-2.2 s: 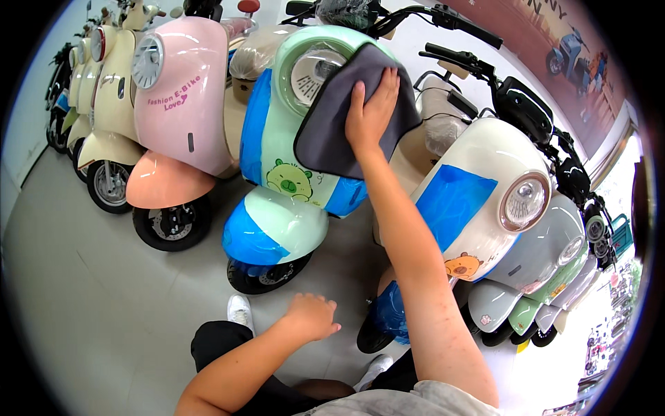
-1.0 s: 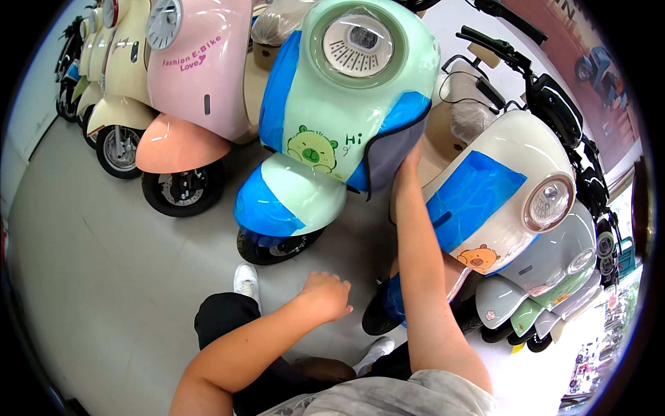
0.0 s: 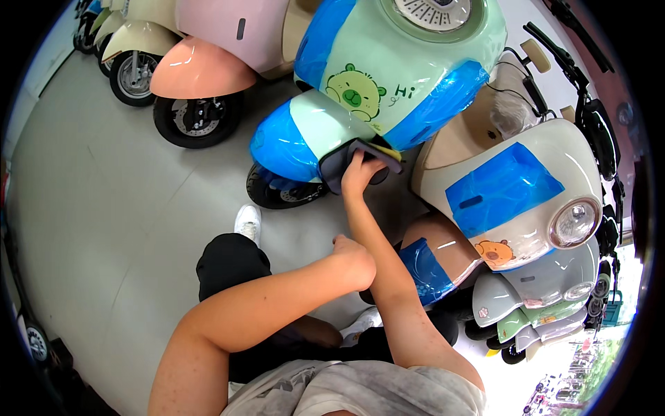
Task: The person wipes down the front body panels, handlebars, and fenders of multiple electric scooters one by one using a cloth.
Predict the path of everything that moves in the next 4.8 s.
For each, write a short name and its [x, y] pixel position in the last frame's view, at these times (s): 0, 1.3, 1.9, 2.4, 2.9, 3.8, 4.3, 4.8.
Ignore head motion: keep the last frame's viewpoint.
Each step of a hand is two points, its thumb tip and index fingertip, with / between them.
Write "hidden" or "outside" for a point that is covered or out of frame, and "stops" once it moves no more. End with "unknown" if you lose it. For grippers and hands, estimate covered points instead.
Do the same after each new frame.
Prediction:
grey and yellow cleaning cloth: [353, 164] [296, 136] [302, 136] [314, 140] [337, 166] [380, 190] [405, 133] [477, 71]
left hand: [363, 284]/[349, 276] [357, 286]/[340, 283] [357, 287]/[344, 283] [356, 269]/[349, 247] [356, 249]/[370, 203] [360, 252]/[369, 213] [352, 266]/[355, 234] [355, 279]/[353, 249]
right hand: [356, 147]/[380, 146] [278, 113]/[299, 92] [296, 110]/[307, 98] [310, 130]/[317, 105] [340, 156]/[357, 140] [403, 177]/[392, 165] [422, 112]/[423, 111] [505, 37]/[491, 40]

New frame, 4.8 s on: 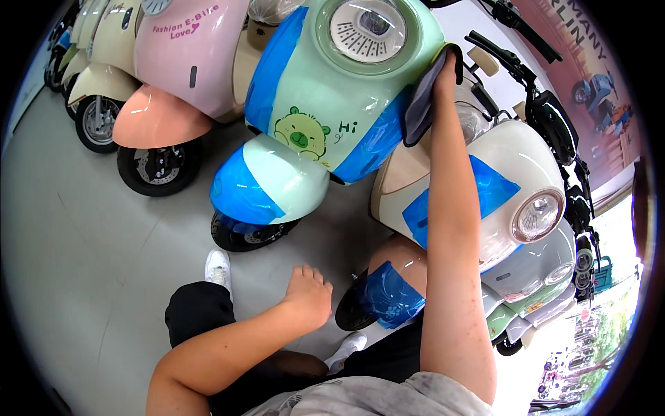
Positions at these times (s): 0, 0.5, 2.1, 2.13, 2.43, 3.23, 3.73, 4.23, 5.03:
grey and yellow cleaning cloth: [428, 92] [425, 119] [359, 191] [359, 191] [359, 191] [347, 225] [254, 184] [245, 177] [260, 159]
left hand: [329, 311]/[324, 283] [330, 311]/[323, 290] [305, 331]/[299, 300] [306, 332]/[299, 300] [314, 329]/[311, 294] [322, 325]/[318, 315] [306, 338]/[300, 331] [302, 333]/[297, 327] [301, 325]/[299, 317]
right hand: [454, 53]/[441, 58] [447, 92]/[429, 88] [386, 152]/[379, 149] [386, 153]/[379, 149] [380, 156]/[375, 151] [324, 220]/[333, 200] [224, 183]/[234, 156] [222, 171]/[230, 162] [242, 152]/[250, 149]

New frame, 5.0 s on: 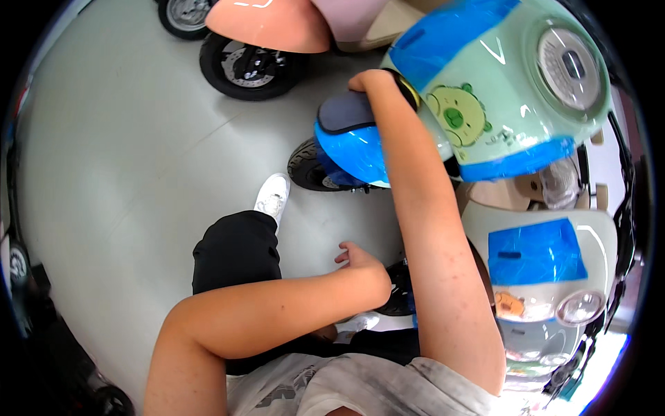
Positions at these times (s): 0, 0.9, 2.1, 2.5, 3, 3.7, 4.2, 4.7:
grey and yellow cleaning cloth: [364, 104] [363, 123] [351, 124] [346, 122] [366, 140] [368, 133] [346, 72] outside
small brown stool: [322, 334] [322, 334] [306, 322] [289, 318] [266, 317] [243, 273] [252, 235] [252, 235]
left hand: [348, 296]/[345, 285] [351, 190]/[340, 173] [378, 118]/[367, 70] [367, 114]/[364, 67] [382, 136]/[383, 87] [396, 137]/[406, 105] [353, 26]/[370, 47] outside
right hand: [348, 89]/[355, 88] [335, 123]/[353, 97] [290, 304]/[297, 294] [276, 296]/[284, 298] [246, 294]/[256, 298] [242, 249]/[256, 252] [262, 215]/[284, 206] [249, 235]/[268, 218]

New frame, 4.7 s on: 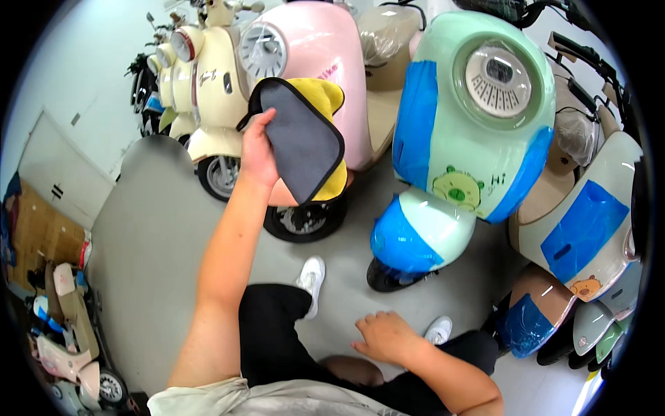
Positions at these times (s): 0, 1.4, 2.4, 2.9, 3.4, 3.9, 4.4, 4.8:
grey and yellow cleaning cloth: [299, 139] [294, 35] [307, 34] [321, 45] [329, 74] [325, 109] [312, 133] [290, 150]
left hand: [272, 111]/[297, 102] [321, 16]/[280, 15] [341, 23]/[318, 6] [363, 57]/[360, 38] [363, 98]/[364, 83] [346, 119]/[352, 86] [325, 120]/[295, 100] [284, 129]/[263, 129]
right hand: [354, 344]/[364, 328] [404, 254]/[410, 239] [399, 230]/[408, 211] [397, 228]/[407, 211] [395, 228]/[406, 212] [403, 225]/[415, 206] [407, 225]/[423, 203] [407, 225]/[423, 201]

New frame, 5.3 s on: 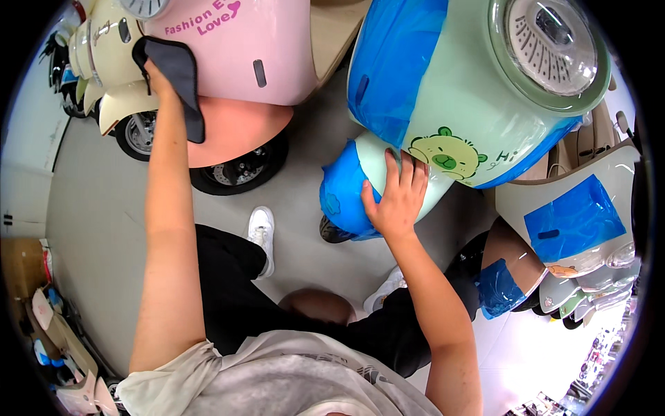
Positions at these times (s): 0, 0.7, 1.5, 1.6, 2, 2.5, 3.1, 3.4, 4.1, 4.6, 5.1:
grey and yellow cleaning cloth: [175, 81] [164, 80] [183, 120] [184, 124] [196, 130] [208, 132] [232, 131] [243, 130] [231, 132] [213, 133] [186, 129]
left hand: [152, 55]/[166, 50] [151, 58]/[166, 52] [184, 79]/[184, 82] [183, 89]/[181, 92] [195, 115]/[191, 107] [229, 132]/[219, 120] [268, 136]/[270, 108] [278, 130]/[283, 102] [265, 136]/[271, 107] [227, 131]/[222, 101] [179, 90]/[184, 95]

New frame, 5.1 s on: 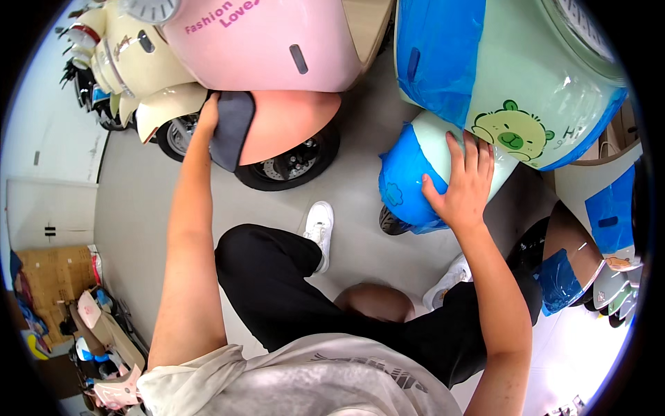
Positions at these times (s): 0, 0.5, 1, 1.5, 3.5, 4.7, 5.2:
grey and yellow cleaning cloth: [231, 127] [208, 132] [219, 130] [244, 128] outside [301, 75] [297, 78]
left hand: [217, 89]/[223, 94] [215, 80]/[228, 94] [213, 92]/[222, 100] [221, 112]/[219, 113] outside [349, 75]/[352, 62] [336, 84]/[343, 71]
right hand: [433, 175]/[454, 136] [433, 179]/[454, 140] [434, 174]/[454, 136] [430, 168]/[451, 134] [423, 172]/[446, 135] [412, 174]/[436, 133] [405, 173]/[431, 132]

